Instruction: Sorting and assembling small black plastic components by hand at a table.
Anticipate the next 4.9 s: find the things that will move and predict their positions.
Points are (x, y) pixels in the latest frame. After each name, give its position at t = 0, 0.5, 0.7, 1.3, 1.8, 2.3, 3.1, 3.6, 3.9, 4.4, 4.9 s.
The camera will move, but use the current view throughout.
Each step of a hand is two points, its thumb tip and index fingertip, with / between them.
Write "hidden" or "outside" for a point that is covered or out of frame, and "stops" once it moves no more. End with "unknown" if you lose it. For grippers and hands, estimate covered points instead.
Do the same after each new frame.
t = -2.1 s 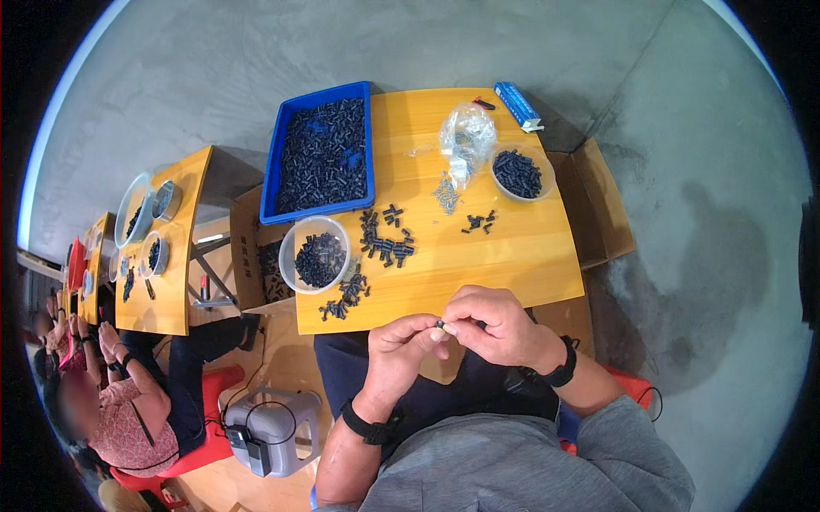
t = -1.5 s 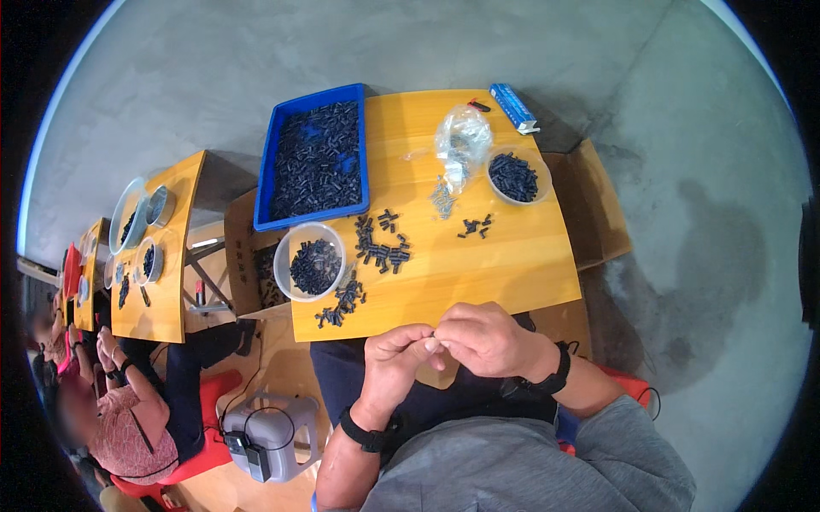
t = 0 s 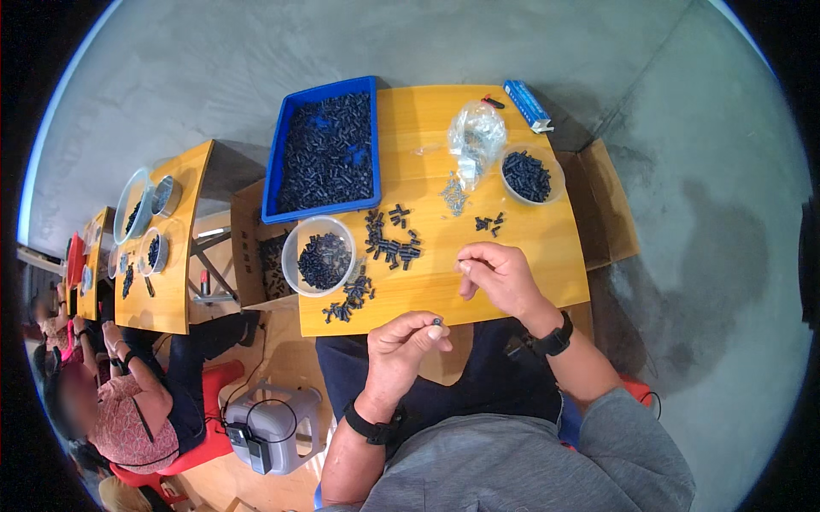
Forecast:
small black plastic tube: hidden (437, 329) (437, 333) (442, 342) (448, 351) (449, 346) (450, 338) (448, 343) (446, 343) (448, 337) hidden
small black plastic pin: hidden (443, 322) (442, 328) (443, 338) (448, 348) (449, 342) (451, 334) hidden hidden hidden hidden
right hand: (465, 266)/(459, 265) (454, 320)/(444, 316) (453, 325)/(443, 321) (454, 336)/(445, 332) (457, 348)/(450, 341) (458, 353)/(449, 350) (460, 341)/(450, 331) (454, 341)/(447, 338) (454, 344)/(446, 339) (461, 313)/(456, 357) (443, 340)/(470, 369)

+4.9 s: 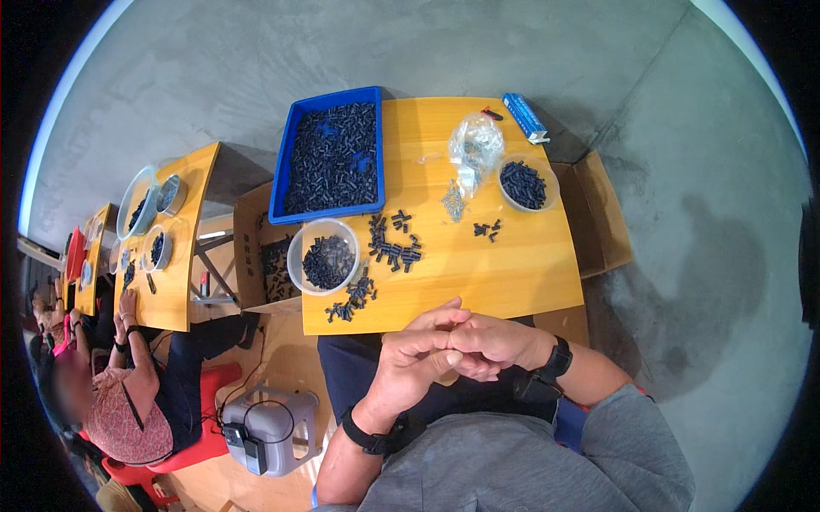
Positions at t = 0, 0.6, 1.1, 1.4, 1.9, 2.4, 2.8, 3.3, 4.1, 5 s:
small black plastic tube: hidden hidden hidden (416, 246) (416, 246) (415, 245) (424, 258) (422, 294) (421, 311) (420, 306)
left hand: (461, 357)/(470, 342) (446, 357)/(455, 347) (430, 339)/(426, 320) (421, 329)/(421, 318) (413, 327)/(412, 320) (414, 328)/(413, 321) (410, 307)/(409, 295) (421, 303)/(424, 297) (418, 318)/(423, 314) (419, 316)/(423, 306)
right hand: (444, 333)/(470, 363) (433, 341)/(445, 365) (523, 194)/(535, 206) (507, 192)/(511, 194) (448, 239)/(450, 239) (422, 249)/(424, 246) (430, 265)/(429, 266) (434, 302)/(430, 299) (451, 225)/(452, 227) (446, 279)/(441, 281)

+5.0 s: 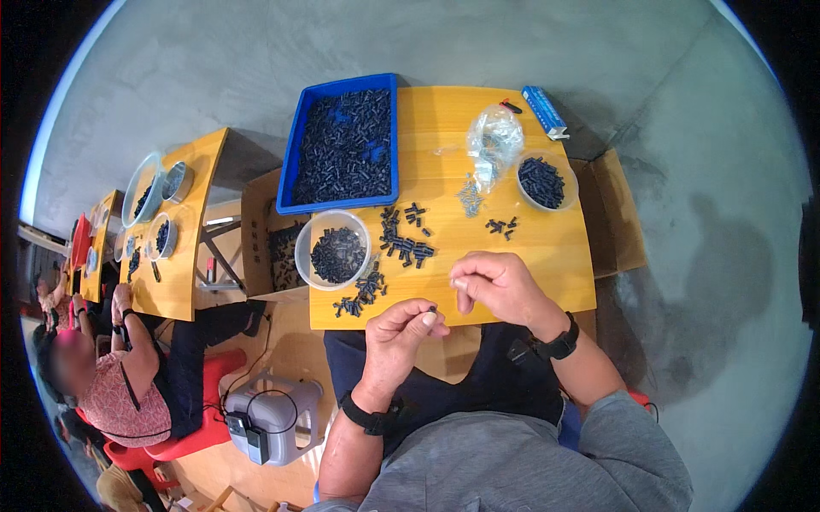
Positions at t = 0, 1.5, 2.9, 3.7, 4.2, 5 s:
small black plastic tube: (432, 308) (438, 329) hidden (456, 335) (449, 327) (451, 331)
tiny metal spring: (451, 283) (442, 327) hidden hidden hidden hidden
small black plastic pin: hidden hidden hidden (506, 236) (495, 258) (456, 326)
left hand: (431, 317)/(434, 307) (440, 330)/(447, 325) (445, 342)/(454, 339) (453, 342)/(457, 338) (447, 334)/(451, 328) (447, 336)/(455, 329)
right hand: (460, 280)/(454, 281) (454, 327)/(447, 322) (460, 347)/(456, 342) (510, 243)/(514, 243) (501, 260)/(499, 259) (470, 325)/(464, 320)

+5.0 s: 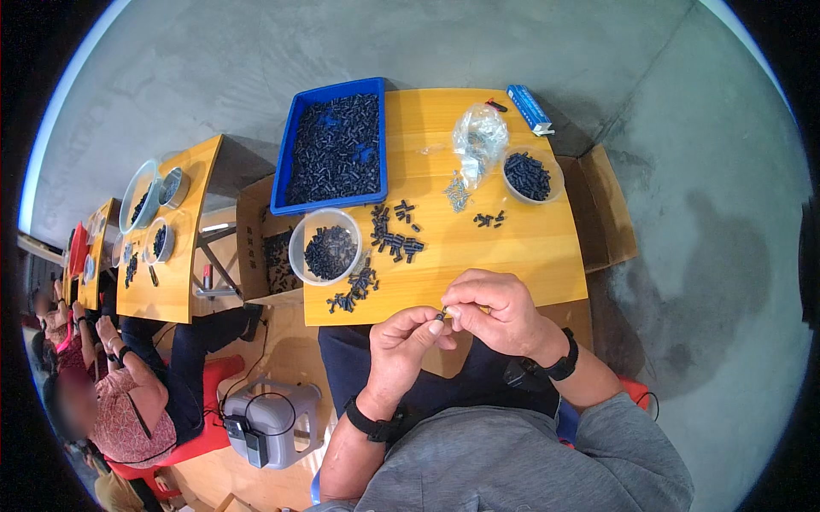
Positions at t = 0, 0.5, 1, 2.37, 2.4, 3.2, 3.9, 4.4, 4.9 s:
left hand: (437, 323)/(445, 317) (436, 321)/(444, 316) (437, 322)/(446, 318) (445, 329)/(450, 321) (445, 330)/(451, 321) (453, 351)/(463, 341) (429, 321)/(428, 306) (406, 298)/(409, 294) (406, 297)/(411, 295)
right hand: (458, 310)/(452, 305) (453, 310)/(447, 305) (450, 315)/(442, 309) (449, 295)/(446, 342) (448, 296)/(446, 343) (435, 342)/(465, 357) (532, 179)/(549, 192) (440, 246)/(435, 242) (425, 249)/(425, 243)

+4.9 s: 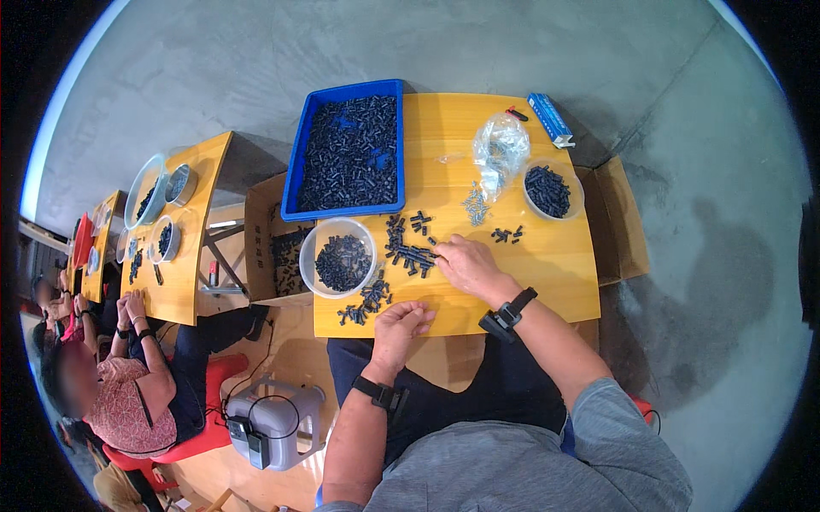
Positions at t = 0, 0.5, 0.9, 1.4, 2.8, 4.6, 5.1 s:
small black plastic tube: (434, 257) (438, 276) (437, 294) hidden (444, 314) hidden (445, 340)
tiny metal spring: hidden hidden hidden hidden (486, 231) (452, 342) hidden
left hand: (419, 310)/(424, 308) (428, 306)/(429, 297) (437, 301)/(439, 290) (449, 321)/(451, 323) (441, 319)/(445, 315) unknown
right hand: (441, 262)/(441, 255) (445, 284)/(444, 279) (446, 300)/(442, 299) (462, 324)/(459, 319) (490, 235)/(486, 234) (461, 341)/(459, 340) (459, 341)/(452, 335)

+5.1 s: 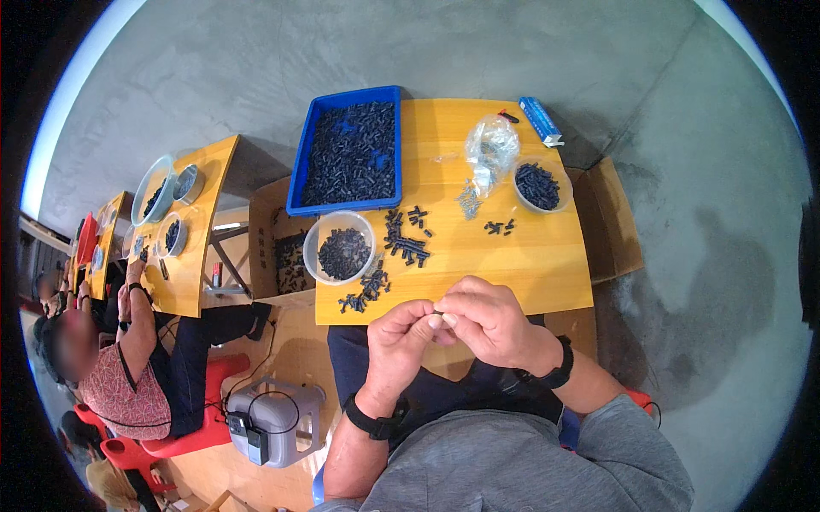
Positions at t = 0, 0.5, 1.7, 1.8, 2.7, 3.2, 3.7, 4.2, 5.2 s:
small black plastic pin: hidden hidden hidden hidden (464, 266) (448, 306) (443, 311) (443, 319) (449, 317)
right hand: (451, 314)/(444, 307) (454, 318)/(449, 313) (494, 231)/(495, 227) (492, 229)/(493, 224) (473, 265)/(467, 263) (460, 303)/(449, 301) (455, 309)/(444, 306) (454, 322)/(445, 314) (457, 317)/(448, 314)

